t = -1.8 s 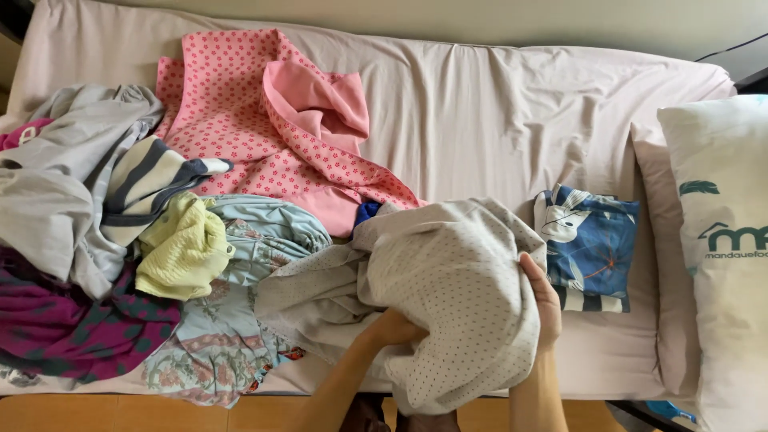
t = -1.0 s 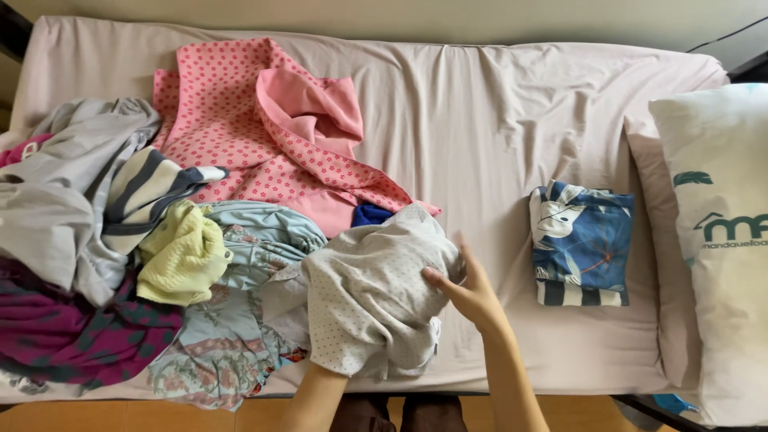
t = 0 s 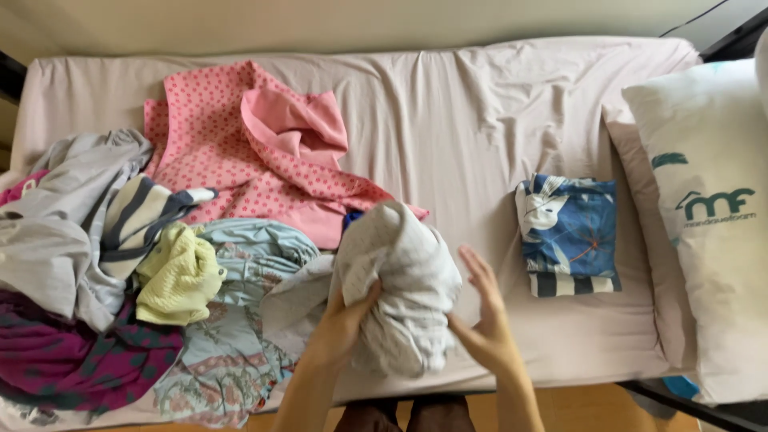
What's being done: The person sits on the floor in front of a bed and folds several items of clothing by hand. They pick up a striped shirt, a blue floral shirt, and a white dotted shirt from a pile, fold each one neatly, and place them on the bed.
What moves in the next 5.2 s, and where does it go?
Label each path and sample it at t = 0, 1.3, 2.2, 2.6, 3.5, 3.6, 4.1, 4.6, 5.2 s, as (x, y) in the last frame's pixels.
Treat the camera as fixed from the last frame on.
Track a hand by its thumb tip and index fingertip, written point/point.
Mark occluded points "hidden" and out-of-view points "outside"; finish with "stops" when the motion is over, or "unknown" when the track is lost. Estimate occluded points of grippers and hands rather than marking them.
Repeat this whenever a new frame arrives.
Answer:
white dotted garment: (390, 288) (470, 224) (433, 361) (408, 403) outside outside outside outside outside
left hand: (369, 281)/(368, 257) (382, 221)/(401, 199) (388, 382)/(399, 355) (355, 430)/(374, 398) outside/(375, 424) outside/(383, 426) outside outside outside
right hand: (449, 312)/(460, 254) (615, 212)/(671, 137) (487, 390)/(473, 369) outside/(443, 420) outside outside outside outside outside

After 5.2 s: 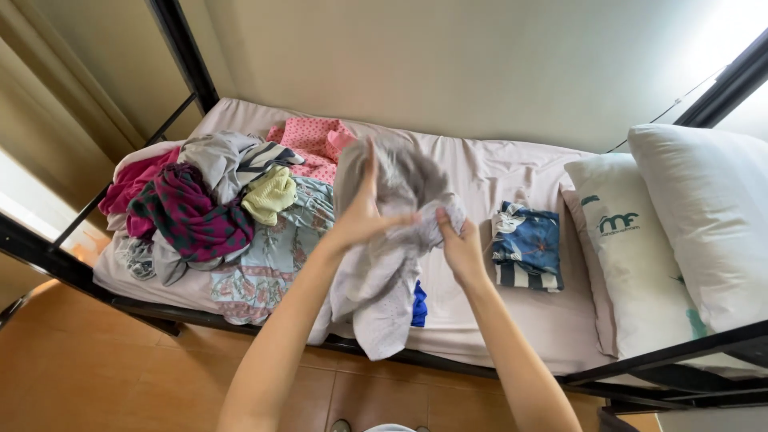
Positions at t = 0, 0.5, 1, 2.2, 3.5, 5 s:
white dotted garment: (384, 246) (407, 264) (386, 261) (335, 351) (397, 318) (442, 365)
left hand: (412, 216)/(370, 145) (395, 257)/(383, 260) (397, 216)/(405, 208) (329, 364)/(338, 342) (475, 334)/(438, 275) (502, 354)/(487, 348)
right hand: (438, 211)/(428, 212) (490, 191)/(479, 191) (412, 272)/(406, 255) (347, 334)/(349, 311) (494, 238)/(471, 230) (465, 368)/(445, 348)

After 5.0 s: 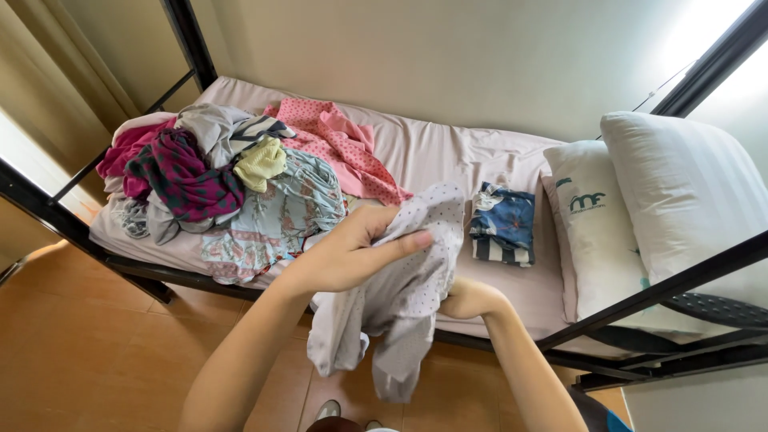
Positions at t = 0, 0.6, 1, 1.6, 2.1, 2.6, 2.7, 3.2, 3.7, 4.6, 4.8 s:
white dotted garment: (394, 288) (380, 318) (357, 279) (366, 236) (373, 233) (372, 242) (372, 245) (354, 264) (339, 259) (380, 258) (380, 261)
left hand: (423, 240)/(418, 246) (329, 313)/(351, 287) (314, 218)/(314, 198) (306, 157)/(311, 160) (316, 190)/(305, 171) (294, 143)/(297, 143) (305, 167)/(303, 162) (378, 155)/(376, 147) (365, 199)/(380, 168) (339, 263)/(330, 250) (330, 280)/(331, 236)
right hand: (423, 309)/(406, 293) (434, 300)/(412, 270) (459, 230)/(452, 213) (476, 176)/(475, 164) (509, 147)/(506, 143) (514, 171)/(511, 167) (519, 181)/(513, 180) (434, 176)/(425, 181) (391, 171)/(384, 176) (428, 171)/(424, 158) (431, 167)/(425, 159)

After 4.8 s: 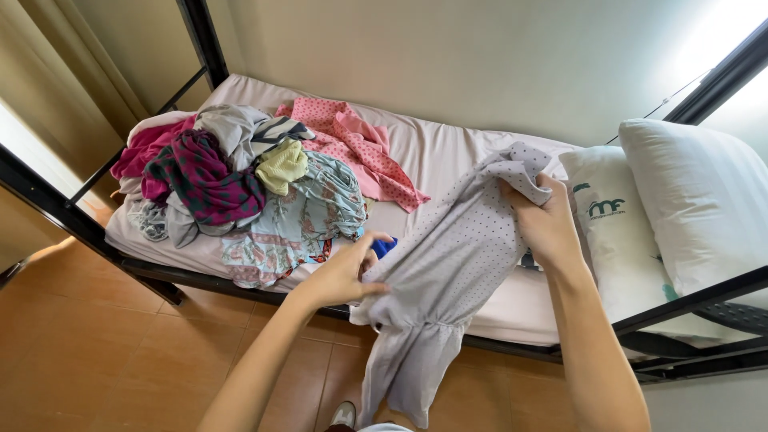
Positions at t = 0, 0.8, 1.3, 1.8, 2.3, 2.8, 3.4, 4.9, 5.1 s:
white dotted garment: (444, 276) (468, 262) (442, 269) (450, 268) (410, 284) (425, 281) (420, 292) (439, 293) (436, 305)
left hand: (388, 292)/(386, 248) (416, 281)/(412, 276) (391, 218)/(390, 202) (426, 298)/(438, 297) (401, 224)/(424, 231) (394, 291)/(408, 259) (410, 236)/(422, 236) (396, 275)/(419, 282) (389, 256)/(417, 258)
right hand: (504, 184)/(497, 174) (519, 179)/(510, 170) (508, 202)/(490, 193) (496, 158)/(476, 162) (464, 290)/(434, 262) (466, 240)/(461, 231) (465, 274)/(464, 253) (495, 216)/(475, 215) (496, 236)/(466, 241)

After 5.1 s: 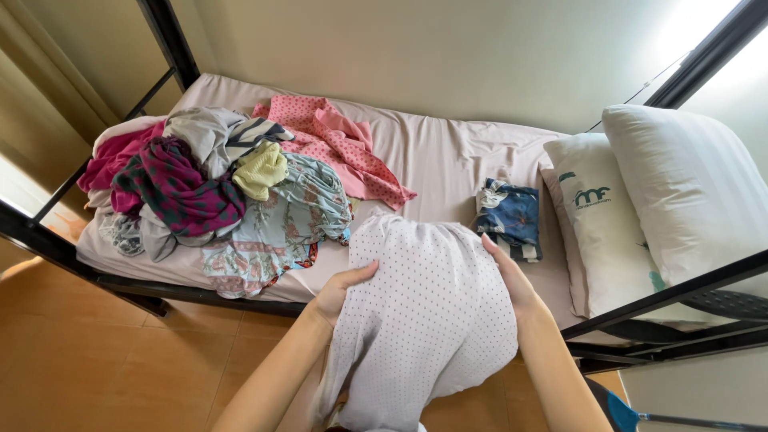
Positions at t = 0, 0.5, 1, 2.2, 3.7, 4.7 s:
white dotted garment: (426, 312) (404, 323) (430, 326) (417, 296) (425, 220) (434, 212)
left hand: (375, 264)/(405, 264) (384, 268)/(410, 271) (368, 299)/(365, 288) (414, 288)/(416, 258) (411, 174)/(411, 189) (422, 203)/(419, 217)
right hand: (484, 237)/(454, 243) (414, 334)/(410, 245) (444, 295)/(435, 256) (465, 304)/(458, 260) (450, 186)/(439, 191) (452, 205)/(449, 209)

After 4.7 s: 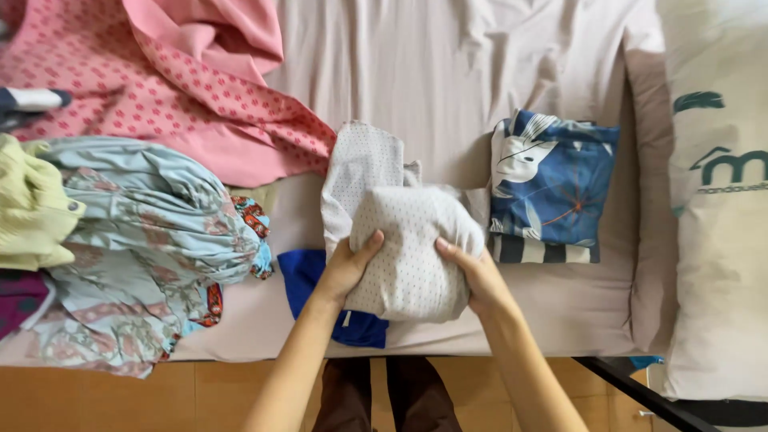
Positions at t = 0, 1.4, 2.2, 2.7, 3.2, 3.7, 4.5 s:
white dotted garment: (406, 240) (386, 260) (402, 245) (409, 243) (448, 239) (586, 171) (616, 130)
left hand: (378, 236)/(381, 231) (378, 310)/(339, 264) (342, 233)/(342, 253) (377, 236)/(367, 221) (422, 230)/(418, 215) (593, 124)/(562, 138) (544, 149)/(519, 143)
right hand: (440, 243)/(437, 220) (416, 279)/(407, 234) (482, 270)/(480, 265) (442, 248)/(467, 239) (462, 285)/(461, 273) (571, 243)/(559, 234) (577, 170)/(616, 143)

